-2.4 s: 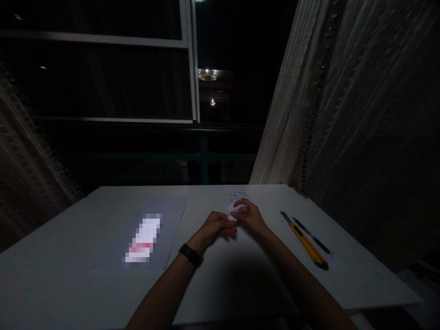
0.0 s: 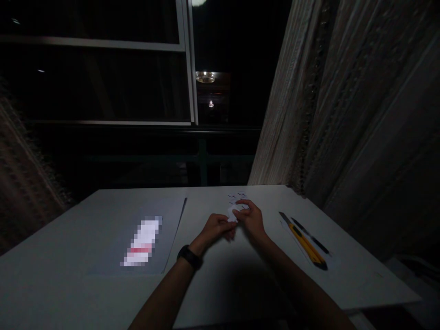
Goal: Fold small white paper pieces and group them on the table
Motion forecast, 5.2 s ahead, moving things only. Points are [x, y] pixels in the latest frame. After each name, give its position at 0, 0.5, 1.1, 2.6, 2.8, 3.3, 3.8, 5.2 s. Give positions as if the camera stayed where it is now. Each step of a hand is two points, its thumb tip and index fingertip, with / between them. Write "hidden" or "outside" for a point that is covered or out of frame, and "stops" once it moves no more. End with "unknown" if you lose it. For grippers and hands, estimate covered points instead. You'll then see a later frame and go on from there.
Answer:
small white folded paper piece: [232, 214] [233, 211] [234, 216] [235, 213] [234, 213] [231, 213] [232, 213] [221, 213]
left hand: [237, 223]/[235, 230] [236, 222]/[236, 230] [238, 224]/[237, 232] [236, 220]/[233, 224] [235, 219]/[233, 224] [234, 217]/[232, 220] [231, 217]/[228, 220] [222, 211]/[221, 217]
right hand: [233, 211]/[237, 204] [230, 213]/[234, 202] [232, 211]/[231, 203] [231, 215]/[233, 204] [231, 213]/[233, 205] [233, 212]/[237, 209] [231, 214]/[234, 208] [226, 219]/[226, 212]

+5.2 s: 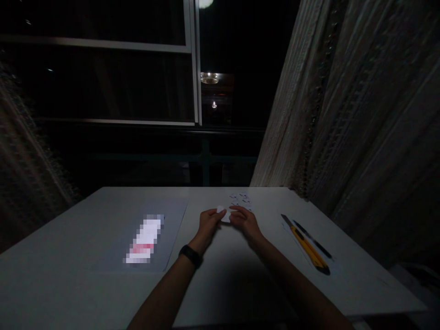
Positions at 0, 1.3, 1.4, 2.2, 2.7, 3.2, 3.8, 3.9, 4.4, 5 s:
small white folded paper piece: [225, 214] [226, 217] [227, 216] [232, 219] [231, 215] [228, 217] [228, 219] [229, 219] [231, 221] [232, 225]
left hand: [226, 212]/[225, 218] [224, 212]/[225, 207] [225, 213]/[225, 204] [229, 220]/[228, 216] [203, 208]/[198, 193] [187, 206]/[178, 194] [216, 215]/[219, 206] [226, 223]/[228, 213] [230, 224]/[228, 221] [232, 228]/[231, 225]
right hand: [230, 219]/[230, 212] [230, 222]/[228, 217] [231, 219]/[229, 214] [232, 222]/[231, 215] [232, 219]/[233, 213] [232, 221]/[231, 214] [232, 223]/[230, 216] [232, 224]/[231, 216] [233, 225]/[232, 218] [234, 229]/[233, 223]

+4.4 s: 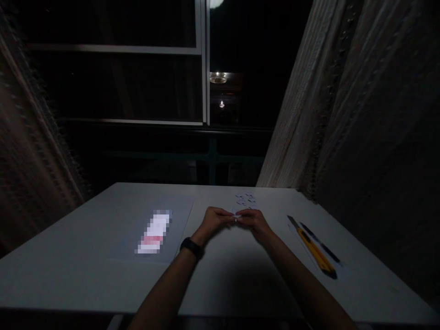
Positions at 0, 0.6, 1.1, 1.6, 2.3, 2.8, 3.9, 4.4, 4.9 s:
left hand: [235, 219]/[234, 217] [237, 224]/[236, 221] [234, 225]/[232, 222] [236, 223]/[234, 221] [235, 212]/[235, 207] [237, 214]/[234, 207] [236, 213]/[236, 207] [235, 211]/[230, 208] [237, 211]/[235, 214]
right hand: [238, 221]/[237, 214] [239, 225]/[238, 219] [237, 228]/[237, 222] [237, 221]/[238, 220] [238, 215]/[241, 218] [237, 214]/[239, 217] [240, 212]/[241, 216] [242, 212]/[243, 208] [243, 211]/[247, 209]

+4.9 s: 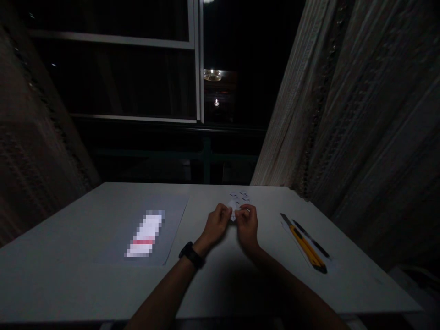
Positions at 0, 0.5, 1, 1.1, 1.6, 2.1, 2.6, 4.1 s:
right hand: [237, 212]/[241, 209] [236, 211]/[237, 210] [232, 211]/[234, 221] [232, 212]/[234, 222] [222, 222]/[228, 226] [223, 223]/[225, 226] [227, 217]/[222, 227] [228, 215]/[227, 225]

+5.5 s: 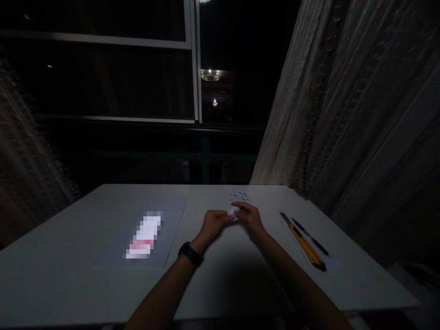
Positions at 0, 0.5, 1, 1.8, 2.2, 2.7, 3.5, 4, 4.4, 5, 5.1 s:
left hand: [235, 218]/[234, 220] [231, 213]/[231, 217] [225, 210]/[227, 211] [228, 210]/[229, 216] [226, 209]/[228, 216] [225, 209]/[227, 216] [228, 210]/[227, 214] [228, 210]/[228, 213] [228, 210]/[230, 211] stops
right hand: [235, 213]/[233, 206] [233, 211]/[235, 206] [230, 212]/[228, 210] [230, 213]/[232, 217] [230, 216]/[228, 216] [231, 217]/[227, 215] [228, 215]/[228, 214] [229, 211]/[228, 216] [233, 210]/[232, 210] stops

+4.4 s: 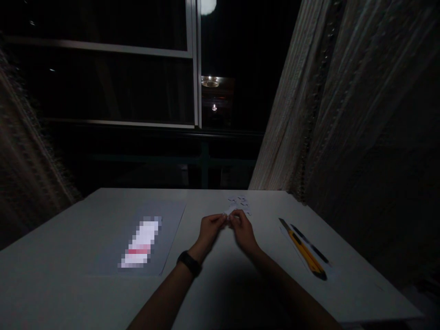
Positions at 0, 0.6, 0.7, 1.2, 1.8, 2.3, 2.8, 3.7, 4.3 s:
right hand: [232, 217]/[231, 218] [233, 217]/[231, 217] [233, 217]/[231, 217] [235, 216]/[230, 213] [234, 216]/[230, 213] [235, 217]/[229, 214] [233, 218]/[237, 217] [236, 214]/[237, 211] [229, 218]/[225, 215]

